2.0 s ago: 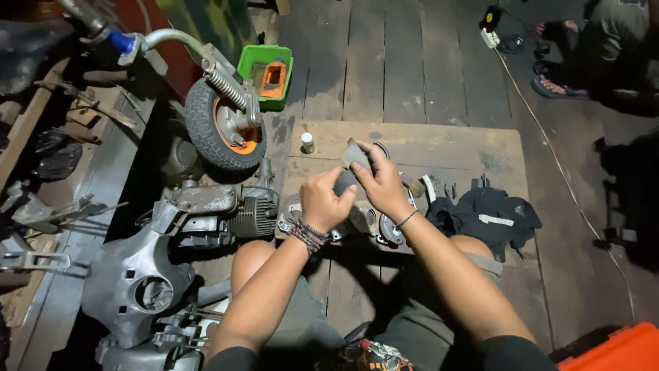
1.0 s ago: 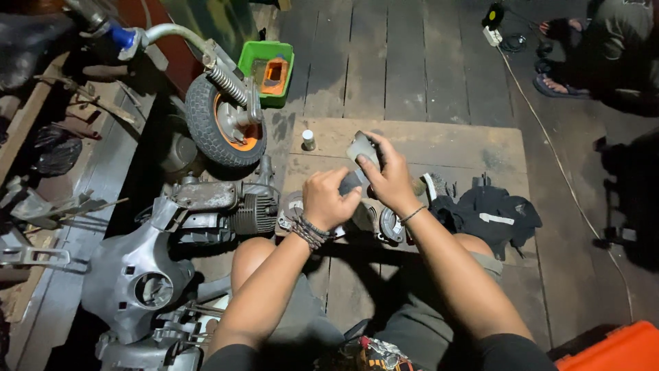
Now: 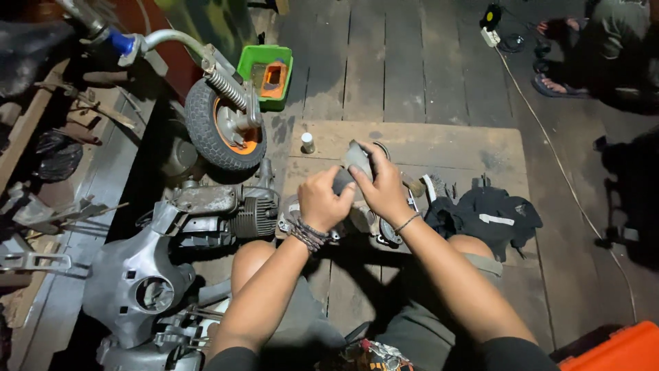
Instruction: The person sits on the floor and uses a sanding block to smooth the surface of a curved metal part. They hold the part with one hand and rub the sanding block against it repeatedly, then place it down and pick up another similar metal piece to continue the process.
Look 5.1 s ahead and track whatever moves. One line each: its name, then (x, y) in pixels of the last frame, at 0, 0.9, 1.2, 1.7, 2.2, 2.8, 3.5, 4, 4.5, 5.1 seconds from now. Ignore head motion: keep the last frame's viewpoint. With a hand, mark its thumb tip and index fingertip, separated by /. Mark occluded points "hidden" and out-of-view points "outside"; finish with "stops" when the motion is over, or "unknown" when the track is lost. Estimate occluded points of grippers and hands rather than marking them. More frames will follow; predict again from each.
left hand: (353, 186)/(342, 176) (352, 184)/(343, 178) (354, 187)/(343, 181) (364, 192)/(351, 184) (364, 192)/(354, 181) (367, 192)/(355, 182) (364, 187)/(350, 187) (361, 187)/(351, 181) (357, 185)/(346, 179) (361, 187)/(346, 185)

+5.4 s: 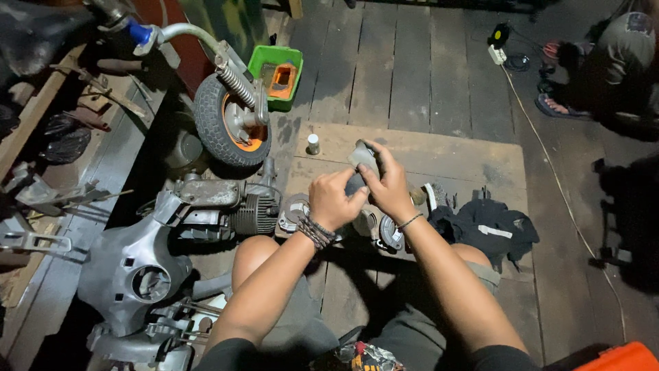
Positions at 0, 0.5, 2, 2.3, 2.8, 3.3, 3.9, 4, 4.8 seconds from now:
grey sandpaper piece: (362, 157) (362, 157) (362, 157) (364, 156) (363, 155) (359, 157) (362, 155) (363, 152) (389, 148)
left hand: (367, 189)/(352, 185) (365, 191)/(354, 186) (364, 191)/(353, 182) (366, 189)/(354, 184) (369, 195)/(358, 187) (354, 183)/(343, 177) (361, 187)/(350, 178) (369, 193)/(357, 183) (362, 175)/(352, 165)
right hand: (362, 165)/(364, 141) (361, 166)/(363, 141) (361, 166)/(362, 143) (362, 166)/(363, 143) (363, 163)/(362, 141) (355, 168)/(356, 143) (358, 164)/(359, 140) (361, 159)/(361, 135) (388, 157)/(398, 132)

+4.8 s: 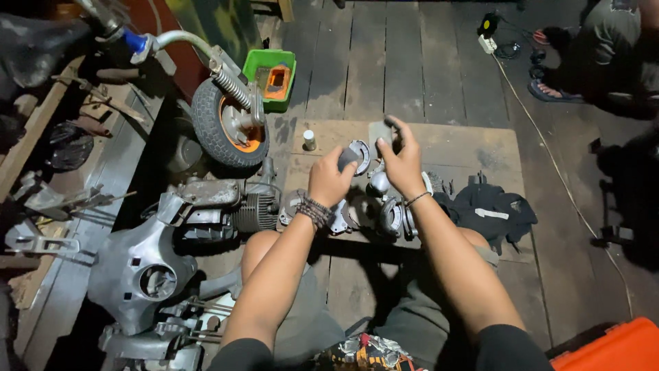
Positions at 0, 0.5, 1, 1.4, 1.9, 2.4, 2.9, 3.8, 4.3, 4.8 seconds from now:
grey sandpaper piece: (380, 135) (408, 137) (412, 140) (416, 140) (439, 146) (464, 150) (426, 146) (430, 138) (414, 137) (375, 162)
curved metal clutch shoe: (348, 159) (364, 161) (370, 167) (374, 175) (382, 181) (390, 180) (355, 148) (368, 150) (360, 152) (355, 179)
left hand: (356, 163)/(346, 155) (374, 166)/(368, 149) (376, 176)/(373, 161) (381, 186)/(377, 168) (391, 193)/(385, 172) (403, 191)/(390, 168) (366, 142)/(365, 140) (389, 153)/(364, 137) (364, 160)/(360, 160) (367, 182)/(358, 178)
right hand: (380, 143)/(388, 119) (404, 138)/(407, 133) (410, 145)/(412, 139) (405, 149)/(414, 140) (438, 148)/(442, 142) (460, 148)/(463, 144) (432, 145)/(430, 143) (428, 139)/(426, 141) (422, 131)/(421, 136) (367, 166)/(376, 160)

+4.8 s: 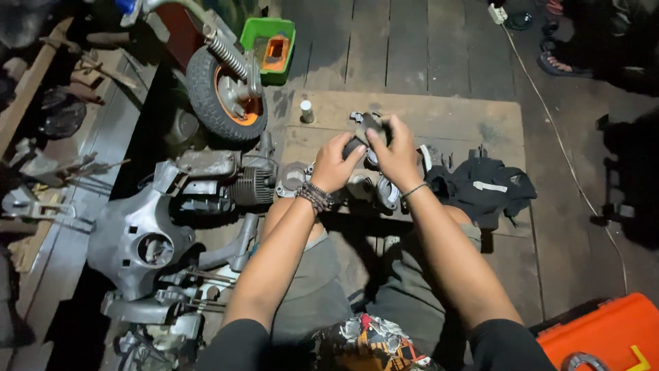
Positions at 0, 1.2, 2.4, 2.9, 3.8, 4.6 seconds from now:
left hand: (365, 149)/(357, 145) (357, 140)/(346, 146) stops
right hand: (365, 131)/(375, 125) (365, 134)/(374, 131) (363, 136)/(372, 135) (364, 131)/(369, 132) (361, 137)/(369, 138) (365, 127)/(370, 128)

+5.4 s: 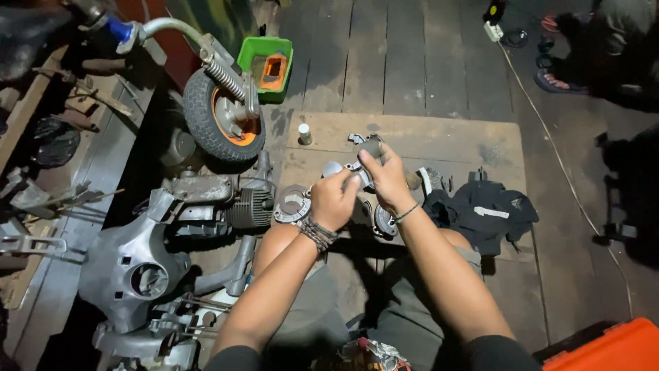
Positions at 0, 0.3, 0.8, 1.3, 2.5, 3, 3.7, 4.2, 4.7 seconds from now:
grey sandpaper piece: (370, 149) (367, 151) (363, 159) (362, 158) (362, 156) (362, 152) (364, 154) (364, 155) (359, 158)
curved metal clutch shoe: (356, 173) (354, 174) (344, 172) (343, 172) (345, 173) (349, 175) (348, 175) (347, 174) (341, 173)
right hand: (360, 152)/(365, 152) (359, 156)/(364, 151) (358, 163)/(360, 156) (358, 164)/(361, 157) (360, 162)/(361, 158) (356, 158)/(358, 150) (360, 158)/(360, 152) (359, 160)/(361, 151) (354, 165)/(371, 151)

